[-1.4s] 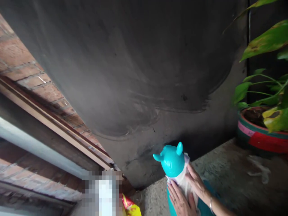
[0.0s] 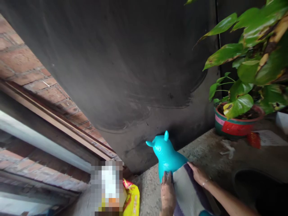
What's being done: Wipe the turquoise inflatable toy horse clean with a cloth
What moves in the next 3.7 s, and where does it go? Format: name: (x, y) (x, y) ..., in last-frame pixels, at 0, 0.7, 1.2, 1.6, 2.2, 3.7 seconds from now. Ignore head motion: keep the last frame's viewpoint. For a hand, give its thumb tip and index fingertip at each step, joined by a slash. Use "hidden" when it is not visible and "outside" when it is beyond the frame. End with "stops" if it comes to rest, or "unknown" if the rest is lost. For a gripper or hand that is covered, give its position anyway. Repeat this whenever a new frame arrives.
white and purple striped cloth: (186, 191) (174, 158) (183, 192) (176, 176) (182, 193) (184, 202)
left hand: (166, 185)/(168, 172) (152, 180)/(157, 178) (170, 199)/(167, 189) (170, 179)/(164, 171) (178, 196)/(170, 186) (180, 210)/(172, 200)
right hand: (194, 169)/(187, 163) (194, 156)/(191, 157) (191, 193)/(184, 187) (175, 181)/(169, 169) (189, 206)/(182, 190) outside/(182, 208)

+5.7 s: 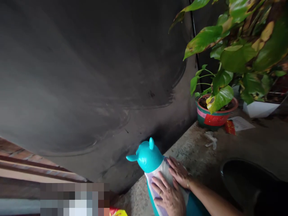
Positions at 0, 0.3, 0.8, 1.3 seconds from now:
white and purple striped cloth: (166, 179) (174, 190) (164, 187) (179, 211)
left hand: (172, 182)/(160, 175) (180, 195)/(169, 186) (164, 190)/(156, 183) outside/(167, 207)
right hand: (170, 172)/(167, 161) (182, 198)/(179, 183) (168, 176)/(167, 164) outside/(180, 212)

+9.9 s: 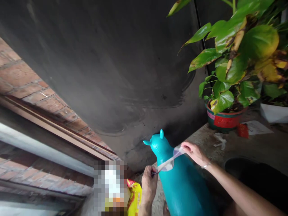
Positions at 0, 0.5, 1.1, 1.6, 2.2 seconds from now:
white and purple striped cloth: (169, 161) (179, 181) (171, 167) (182, 183) (184, 188)
left hand: (155, 174)/(155, 173) (170, 189)/(168, 181) (170, 171)/(164, 165) (181, 191)/(174, 182) (183, 198)/(174, 188)
right hand: (183, 147)/(181, 149) (185, 169)/(184, 161) (171, 156)/(172, 149) (187, 182)/(190, 170) (190, 196)/(188, 179)

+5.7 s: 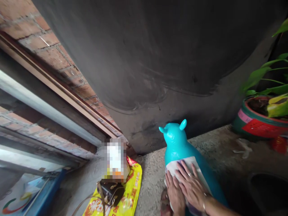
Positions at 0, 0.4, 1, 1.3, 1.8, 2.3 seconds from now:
white and purple striped cloth: (185, 177) (188, 182) (183, 167) (194, 187) (183, 160) (190, 180)
left hand: (173, 180)/(168, 173) (181, 191)/(172, 182) (179, 174)/(172, 165) (191, 194)/(181, 182) (184, 163)/(176, 155) (188, 188)/(180, 175)
right hand: (182, 183)/(173, 171) (193, 193)/(183, 177) (184, 164)/(186, 151) (201, 196)/(208, 181) (184, 152)/(185, 141) (196, 191)/(192, 177)

